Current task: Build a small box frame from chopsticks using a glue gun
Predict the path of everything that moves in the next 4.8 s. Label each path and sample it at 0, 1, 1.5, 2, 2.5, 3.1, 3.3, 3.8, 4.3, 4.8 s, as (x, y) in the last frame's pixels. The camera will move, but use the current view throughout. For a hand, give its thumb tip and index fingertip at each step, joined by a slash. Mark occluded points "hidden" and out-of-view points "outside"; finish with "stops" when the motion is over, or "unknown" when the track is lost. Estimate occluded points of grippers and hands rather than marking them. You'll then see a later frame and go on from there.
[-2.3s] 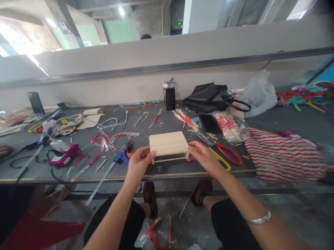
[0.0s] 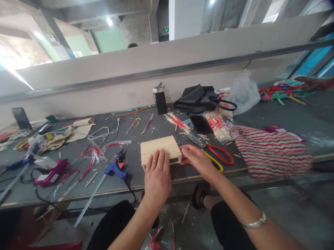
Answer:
left hand: (167, 169)/(169, 152) (166, 170)/(168, 152) (165, 170)/(168, 153) (140, 162)/(137, 148) (145, 171)/(146, 165) (138, 161)/(143, 159) (137, 161)/(142, 159) (140, 162)/(143, 157) (145, 158)/(140, 150) (211, 224)/(214, 202)
right hand: (182, 150)/(179, 150) (183, 160)/(180, 158) (185, 162)/(184, 165) (189, 158)/(184, 156) (185, 160)/(181, 164) (183, 155)/(178, 155) (183, 154)/(179, 154) (183, 154)/(179, 153) (180, 164)/(179, 160) unknown

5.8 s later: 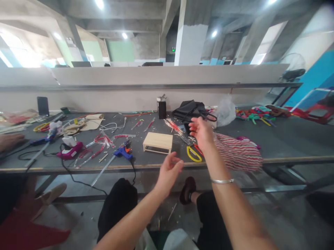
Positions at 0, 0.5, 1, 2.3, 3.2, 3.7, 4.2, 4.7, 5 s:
left hand: (183, 161)/(178, 153) (156, 142)/(155, 139) (157, 145)/(154, 140) (151, 153)/(152, 155) (170, 152)/(172, 152) stops
right hand: (201, 117)/(196, 118) (178, 131)/(172, 136) (180, 128)/(177, 129) (174, 149)/(172, 147) stops

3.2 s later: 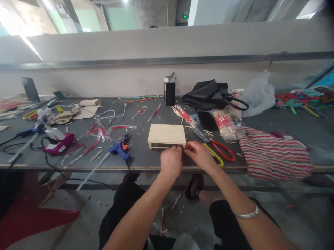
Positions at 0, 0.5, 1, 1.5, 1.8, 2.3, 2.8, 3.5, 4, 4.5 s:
wooden chopstick box frame: (167, 137) (167, 137) (167, 137) (167, 137) (167, 136) (168, 134) (174, 132) (166, 144) stops
left hand: (180, 151)/(181, 150) (181, 149)/(181, 151) (180, 150)/(181, 152) (179, 150)/(181, 150) (179, 149)/(180, 152) (177, 150)/(177, 143) (169, 134)/(173, 126) (150, 134)/(150, 131) (146, 127)/(154, 128) (148, 130)/(154, 131)
right hand: (185, 150)/(183, 149) (185, 150)/(183, 149) (186, 150)/(183, 149) (186, 150)/(183, 149) (186, 150)/(183, 148) (185, 147)/(184, 145) (191, 131)/(192, 135) (185, 136)/(183, 139) (188, 118)/(182, 122) (183, 117)/(173, 123)

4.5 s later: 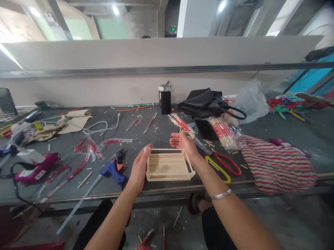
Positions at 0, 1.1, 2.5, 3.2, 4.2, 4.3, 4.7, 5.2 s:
left hand: (146, 148)/(152, 146) (146, 148)/(149, 147) (153, 152)/(151, 149) stops
right hand: (182, 129)/(172, 135) (187, 141)/(184, 141) (181, 148)/(180, 154) stops

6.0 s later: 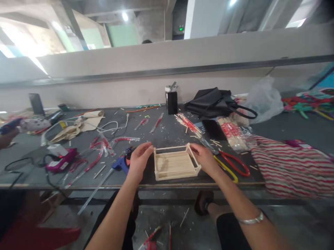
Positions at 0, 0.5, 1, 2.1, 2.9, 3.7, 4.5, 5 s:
blue hot glue gun: (122, 163) (122, 164) hidden (251, 157) (217, 152) (211, 147) (207, 152) (203, 152)
left hand: (153, 146)/(151, 144) (123, 157)/(119, 155) unknown
right hand: (188, 150)/(184, 148) (218, 135)/(215, 131) (158, 193)/(146, 180) (232, 155)/(222, 150) (205, 153)/(209, 162) (200, 146)/(199, 149) (196, 151)/(200, 162) (193, 152)/(196, 160)

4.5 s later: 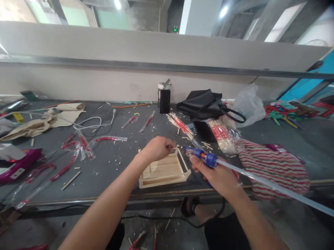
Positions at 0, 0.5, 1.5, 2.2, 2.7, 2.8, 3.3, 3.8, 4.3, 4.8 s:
blue hot glue gun: (204, 157) (200, 157) (197, 159) (195, 159) (193, 160) (193, 160) (194, 161) (194, 161) (193, 162) (200, 159)
right hand: (192, 156)/(195, 167) (188, 156)/(191, 165) (184, 159)/(189, 163) (182, 160)/(189, 162) (180, 161)/(187, 163) (180, 161)/(188, 164) (180, 163)/(190, 167) (180, 163)/(189, 165) (180, 164)/(190, 167) (186, 159)/(194, 163)

